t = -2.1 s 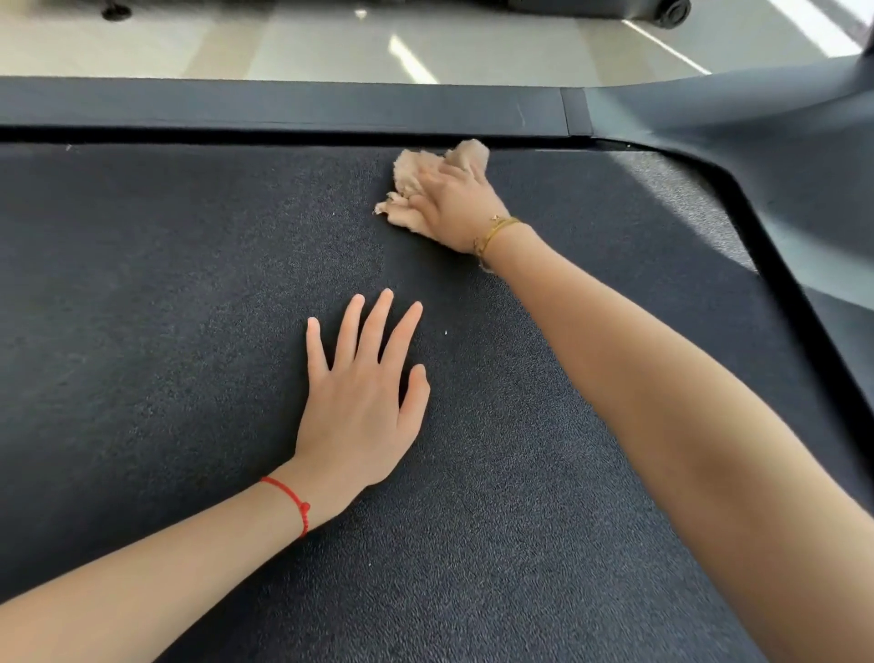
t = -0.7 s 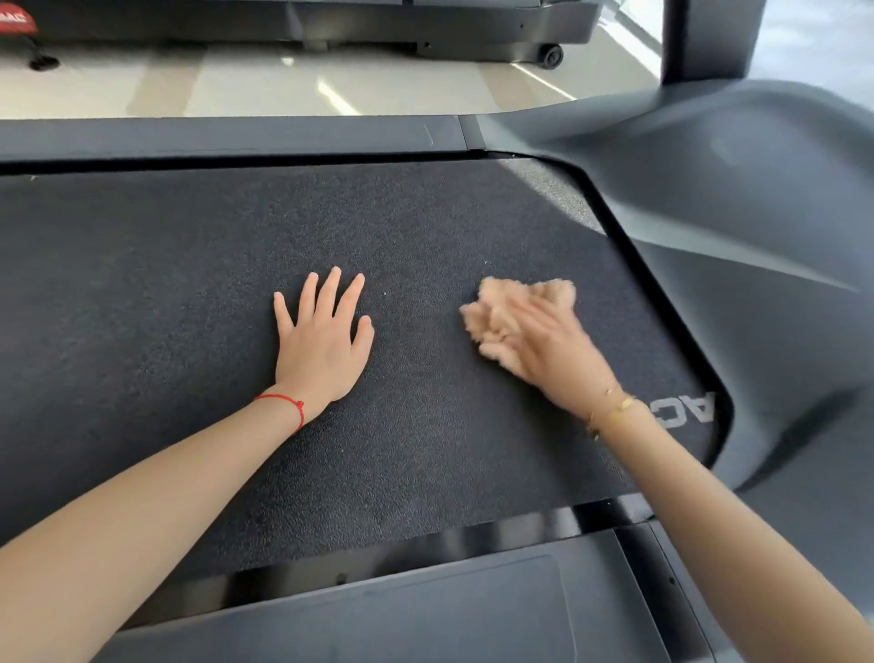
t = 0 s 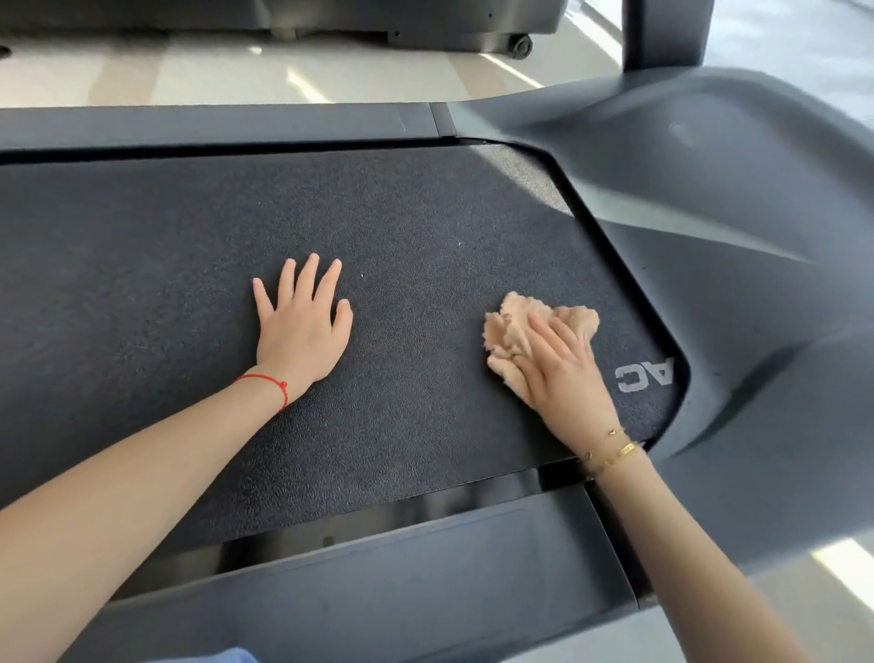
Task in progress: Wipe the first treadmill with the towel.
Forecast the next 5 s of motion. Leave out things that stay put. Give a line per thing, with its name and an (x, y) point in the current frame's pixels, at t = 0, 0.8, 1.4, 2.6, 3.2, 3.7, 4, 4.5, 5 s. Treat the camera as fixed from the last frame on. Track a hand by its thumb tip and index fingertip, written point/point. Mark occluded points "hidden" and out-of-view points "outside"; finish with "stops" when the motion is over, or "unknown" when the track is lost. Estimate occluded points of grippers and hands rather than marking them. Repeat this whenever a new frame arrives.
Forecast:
beige towel: (537, 342) (566, 383) (434, 317) (364, 186) (327, 276) (299, 168) (305, 185) (285, 262) (259, 340)
left hand: (340, 300)/(330, 260) (366, 316)/(345, 270) (368, 316)/(345, 273) (365, 294)/(350, 253) (263, 305)/(255, 263) (242, 303)/(230, 261) (243, 303)/(230, 260) (235, 305)/(225, 265) (172, 355)/(171, 303)
right hand: (498, 350)/(511, 340) (542, 396)/(541, 360) (427, 326)/(427, 309) (355, 190)/(355, 173) (327, 292)/(318, 275) (267, 171)/(292, 181) (273, 188)/(289, 188) (279, 280)/(277, 262) (242, 356)/(244, 331)

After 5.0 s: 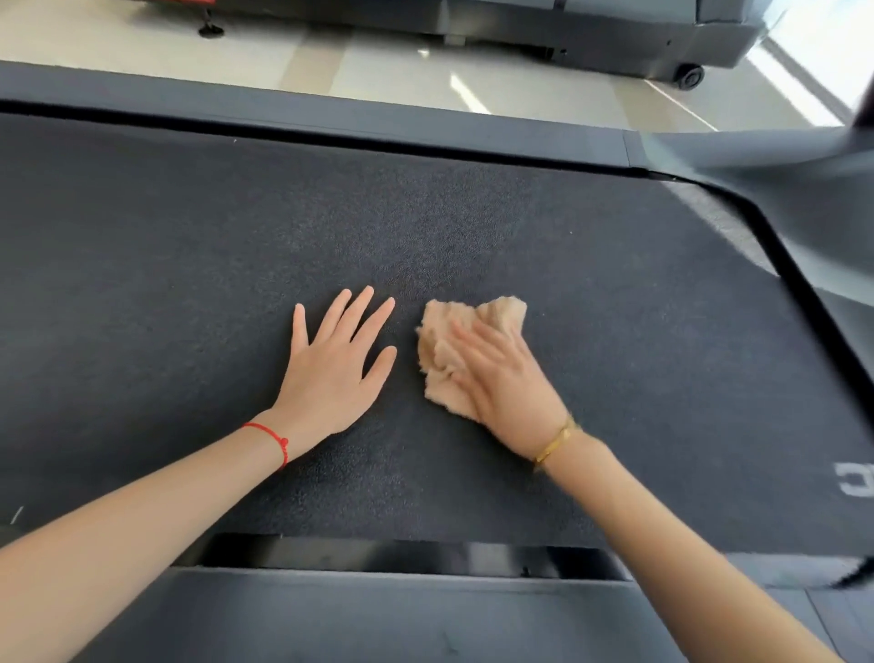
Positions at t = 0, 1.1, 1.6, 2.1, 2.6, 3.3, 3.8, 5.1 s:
beige towel: (467, 351) (467, 382) (470, 345) (406, 334) (389, 232) (423, 170) (340, 293) (193, 425)
left hand: (389, 348)/(386, 297) (339, 363)/(346, 314) (288, 360)/(293, 313) (277, 362)/(280, 312) (278, 295)/(278, 254) (281, 299)/(280, 256) (277, 298)/(278, 258) (130, 378)/(154, 326)
right hand: (455, 365)/(450, 338) (445, 396)/(452, 370) (450, 358)/(461, 342) (383, 338)/(398, 331) (367, 235)/(377, 239) (383, 161)/(412, 176) (333, 306)/(332, 279) (172, 452)/(177, 408)

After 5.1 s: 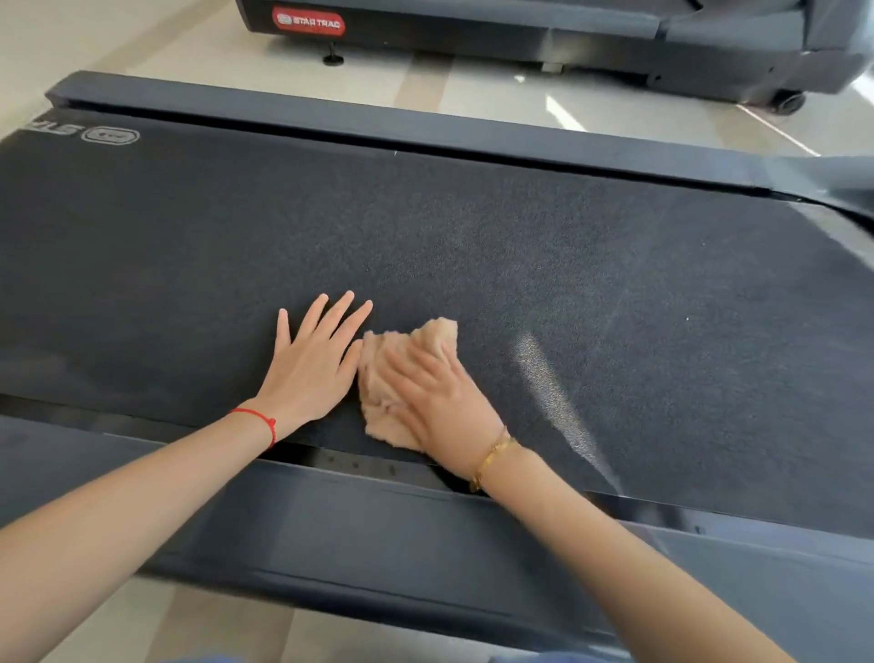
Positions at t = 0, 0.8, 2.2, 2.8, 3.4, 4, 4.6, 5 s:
beige towel: (406, 381) (371, 380) (378, 168) (405, 196) (412, 225) (403, 280) (343, 348) (327, 343)
left hand: (357, 340)/(364, 302) (278, 323)/(286, 283) (295, 275)/(293, 243) (295, 275)/(294, 242) (295, 273)/(294, 241) (294, 275)/(295, 239) (235, 297)/(250, 261) (200, 297)/(213, 258)
right hand: (396, 400)/(389, 368) (358, 399)/(365, 363) (359, 169)/(367, 160) (396, 212)/(397, 209) (397, 228)/(405, 220) (386, 289)/(400, 276) (317, 362)/(335, 334) (298, 352)/(325, 330)

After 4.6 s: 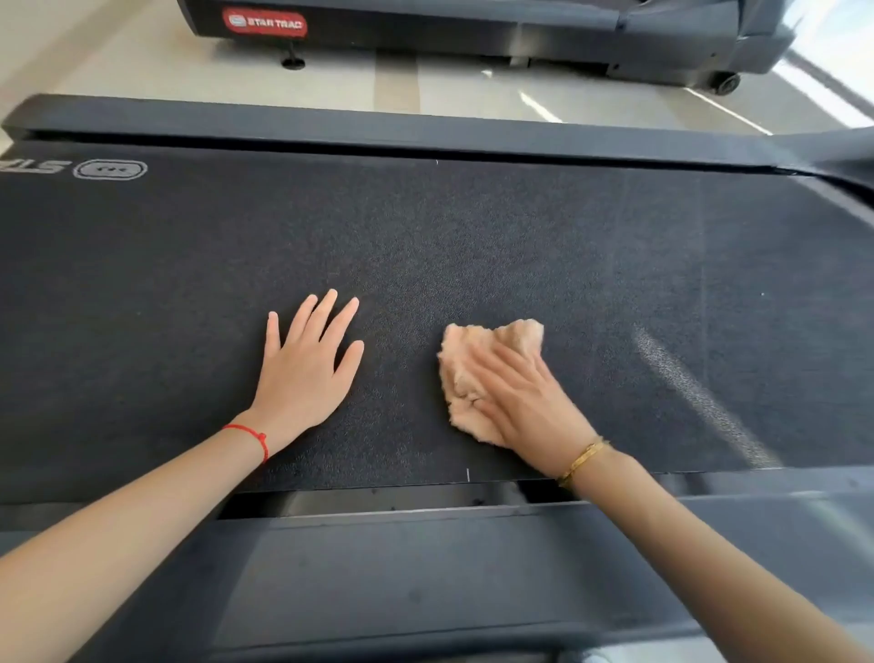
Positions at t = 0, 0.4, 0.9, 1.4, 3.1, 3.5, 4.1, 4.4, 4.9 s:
beige towel: (488, 376) (468, 374) (318, 400) (286, 335) (258, 172) (334, 173) (293, 326) (348, 277) (275, 376)
left hand: (355, 341)/(349, 298) (311, 346)/(310, 301) (254, 341)/(253, 297) (212, 325)/(200, 283) (213, 324)/(201, 283) (213, 325)/(201, 285) (213, 324)/(203, 286) (215, 325)/(200, 286) (167, 371)/(162, 324)
right hand: (471, 395)/(467, 363) (449, 389)/(451, 359) (315, 424)/(303, 382) (280, 350)/(275, 320) (242, 176)/(252, 173) (318, 180)/(330, 177) (284, 344)/(273, 317) (334, 296)/(326, 268) (267, 399)/(254, 367)

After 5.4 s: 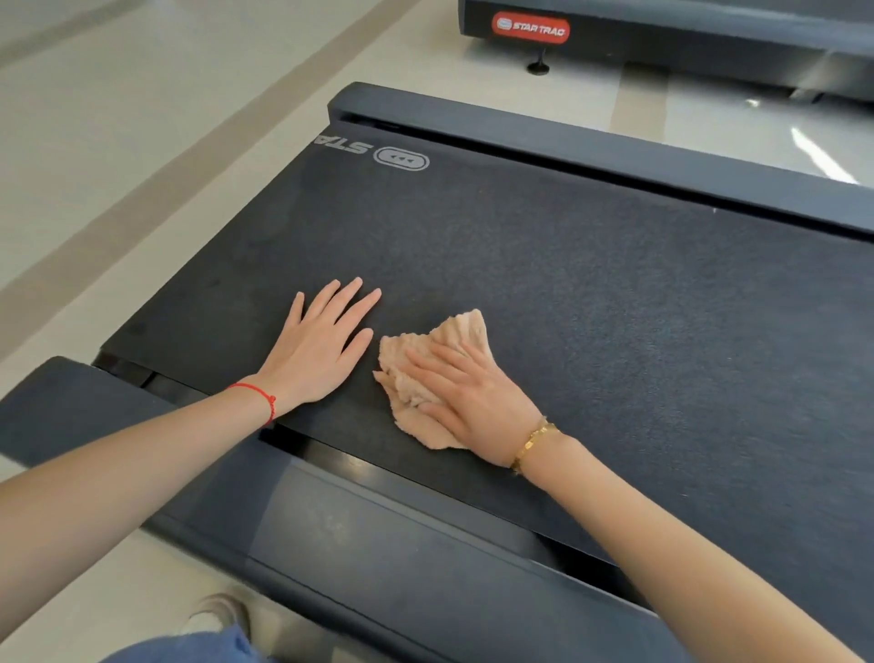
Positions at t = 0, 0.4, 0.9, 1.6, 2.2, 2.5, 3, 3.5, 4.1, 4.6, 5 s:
beige towel: (433, 376) (417, 332) (401, 361) (444, 332) (447, 242) (442, 170) (448, 166) (383, 217) (295, 213) (298, 269) (289, 343)
left hand: (364, 327)/(371, 289) (333, 293)/(343, 257) (320, 298)/(336, 264) (322, 298)/(334, 260) (333, 257)/(334, 221) (330, 257)/(332, 221) (332, 259)/(334, 222) (325, 256)/(326, 226) (225, 282)/(223, 246) (223, 283)/(224, 249) (225, 281)/(231, 249)
right hand: (423, 401)/(412, 366) (397, 347)/(398, 317) (369, 390)/(396, 334) (411, 337)/(440, 314) (421, 243)/(437, 216) (419, 168)/(430, 154) (420, 165)/(439, 159) (362, 216)/(368, 209) (264, 217)/(276, 198) (266, 284)/(278, 262) (261, 364)/(265, 333)

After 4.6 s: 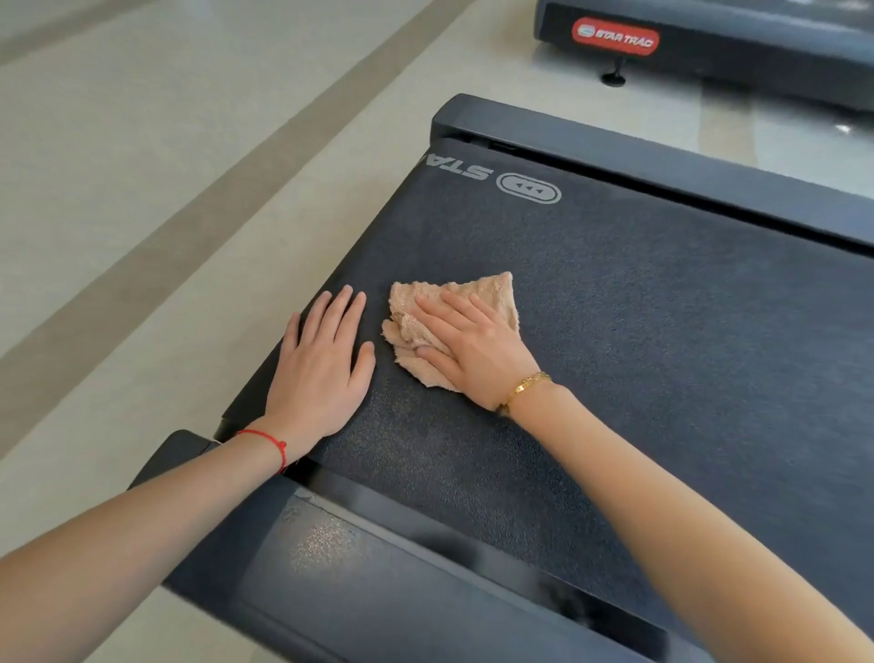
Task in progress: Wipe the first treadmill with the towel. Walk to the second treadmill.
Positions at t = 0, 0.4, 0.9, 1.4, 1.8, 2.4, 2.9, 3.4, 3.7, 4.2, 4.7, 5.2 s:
beige towel: (449, 327) (460, 425) (560, 428) (574, 502) (564, 489) (580, 475) (573, 358) hidden hidden hidden hidden hidden
left hand: (366, 341)/(356, 295) (368, 339)/(367, 298) (439, 370)/(432, 319) (462, 384)/(456, 336) (462, 390)/(456, 340) (449, 399)/(458, 353) (376, 311)/(398, 284) unknown
right hand: (422, 347)/(418, 313) (436, 454)/(423, 407) (525, 449)/(517, 410) (559, 504)/(573, 432) (592, 495)/(647, 493) (624, 455)/(585, 446) (601, 324)/(576, 337) unknown

